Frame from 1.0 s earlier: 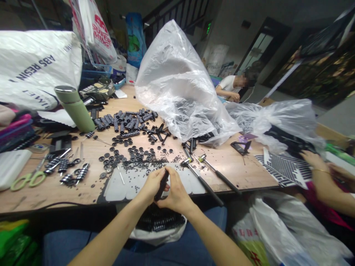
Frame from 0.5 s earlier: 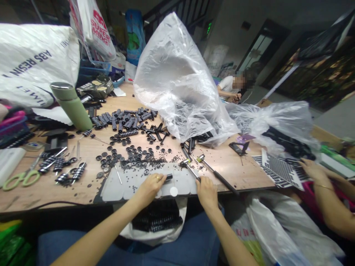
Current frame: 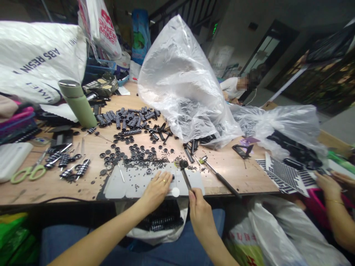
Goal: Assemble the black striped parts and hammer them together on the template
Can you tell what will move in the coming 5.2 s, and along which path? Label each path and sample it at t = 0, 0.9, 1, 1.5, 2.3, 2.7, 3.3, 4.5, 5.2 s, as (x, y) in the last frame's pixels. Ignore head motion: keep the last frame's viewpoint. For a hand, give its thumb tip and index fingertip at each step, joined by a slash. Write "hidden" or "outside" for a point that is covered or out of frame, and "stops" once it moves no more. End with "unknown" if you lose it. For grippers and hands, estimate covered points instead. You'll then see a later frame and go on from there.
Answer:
small hammer with black handle: (188, 183) (168, 173) (177, 176) (193, 186) (193, 186) (193, 186) (193, 186) (177, 196) (188, 174)
black striped assembly: (170, 178) (167, 186) (156, 201) hidden hidden hidden hidden hidden hidden
black striped part: (132, 132) (132, 132) (132, 132) (132, 131) (151, 168) (153, 181) (159, 189) (155, 185) hidden
flat black plastic strip: hidden hidden hidden hidden (157, 172) (163, 184) (163, 186) (157, 184) hidden
left hand: (168, 187)/(172, 176) (163, 184)/(167, 178) (151, 162)/(152, 159) (140, 131)/(139, 132) (161, 170)/(156, 174) (158, 164)/(161, 161) (166, 169)/(169, 171) (175, 198)/(174, 180) (142, 130)/(138, 128)
right hand: (191, 193)/(188, 195) (181, 181)/(181, 183) (184, 180)/(186, 182) (176, 148)/(174, 147) (156, 183)/(164, 153) (158, 202)/(167, 163) (158, 202)/(166, 167) (182, 205)/(177, 206) (192, 180)/(195, 185)

